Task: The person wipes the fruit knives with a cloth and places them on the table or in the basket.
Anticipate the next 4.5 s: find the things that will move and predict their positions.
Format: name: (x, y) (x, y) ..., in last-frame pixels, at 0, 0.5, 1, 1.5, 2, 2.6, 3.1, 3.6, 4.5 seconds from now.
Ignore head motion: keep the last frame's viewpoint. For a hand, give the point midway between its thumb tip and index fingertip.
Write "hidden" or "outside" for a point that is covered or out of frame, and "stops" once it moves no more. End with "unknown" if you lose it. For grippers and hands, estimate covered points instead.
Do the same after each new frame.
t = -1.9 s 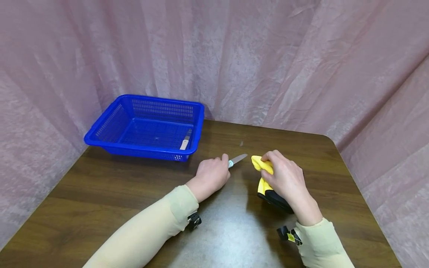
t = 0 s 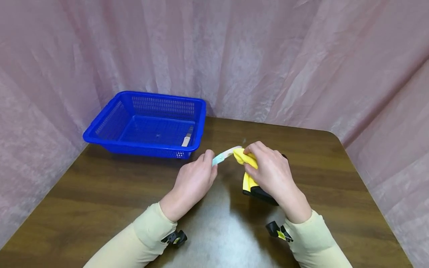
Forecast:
yellow and black cloth: (251, 175) (246, 176) (244, 177) (246, 175) (250, 173) (255, 172) (259, 171) (254, 172) (243, 178)
right hand: (244, 159) (238, 162) (236, 163) (239, 162) (243, 159) (248, 156) (253, 154) (248, 156) (235, 165)

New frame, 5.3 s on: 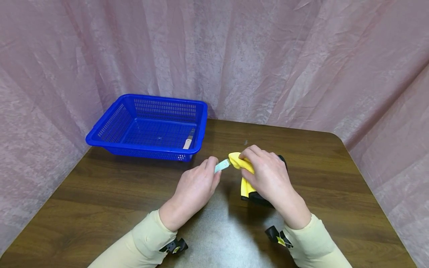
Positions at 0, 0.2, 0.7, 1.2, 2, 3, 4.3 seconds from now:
yellow and black cloth: (249, 178) (251, 177) (254, 175) (257, 174) (263, 173) (262, 172) (255, 176)
right hand: (241, 164) (242, 162) (247, 160) (250, 159) (257, 156) (257, 154) (247, 161)

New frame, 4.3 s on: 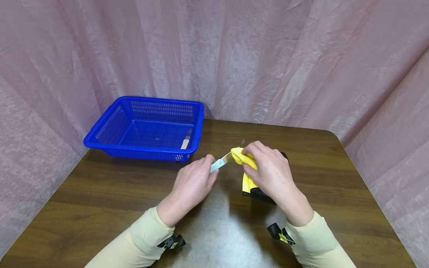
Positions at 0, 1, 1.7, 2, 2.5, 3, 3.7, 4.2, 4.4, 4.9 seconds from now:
yellow and black cloth: (251, 174) (245, 176) (252, 171) (255, 169) (258, 168) (247, 173) (243, 176) (248, 172) (250, 171) (258, 170)
right hand: (242, 160) (236, 162) (244, 156) (246, 153) (251, 151) (239, 159) (234, 163) (240, 158) (242, 157) (250, 154)

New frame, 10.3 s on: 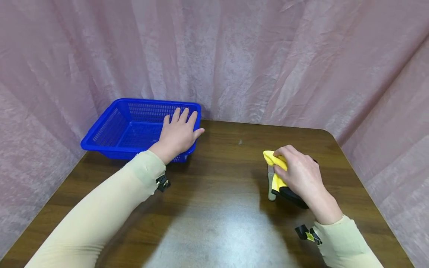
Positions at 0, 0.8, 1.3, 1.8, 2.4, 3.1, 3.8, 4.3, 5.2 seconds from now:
yellow and black cloth: (281, 178) (289, 181) (294, 183) (299, 185) (304, 189) (305, 189) (306, 190) (300, 188) (280, 182)
fruit knife with pale green handle: (271, 178) (271, 178) (271, 178) (271, 178) (271, 178) (269, 174) (266, 174) (262, 167) (248, 162)
left hand: (198, 121) (230, 143) (247, 164) (259, 178) (272, 189) (268, 182) (257, 178) (252, 171) (239, 165)
right hand: (273, 161) (282, 164) (287, 167) (291, 170) (296, 173) (296, 173) (297, 174) (291, 173) (271, 165)

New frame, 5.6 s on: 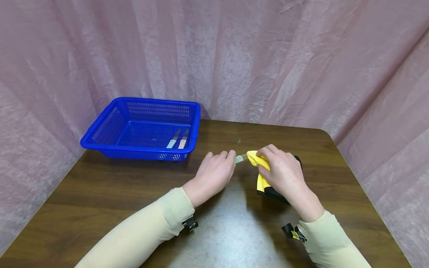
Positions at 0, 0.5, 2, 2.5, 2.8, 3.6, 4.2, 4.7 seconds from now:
yellow and black cloth: (265, 176) (255, 177) (260, 171) (264, 171) (264, 170) (248, 175) (252, 174) (259, 170)
fruit knife with pale green handle: (239, 159) (233, 161) (226, 158) stops
left hand: (230, 163) (225, 164) (217, 163) stops
right hand: (257, 161) (247, 162) (252, 156) (257, 155) (256, 154) (240, 161) (243, 159) (251, 155)

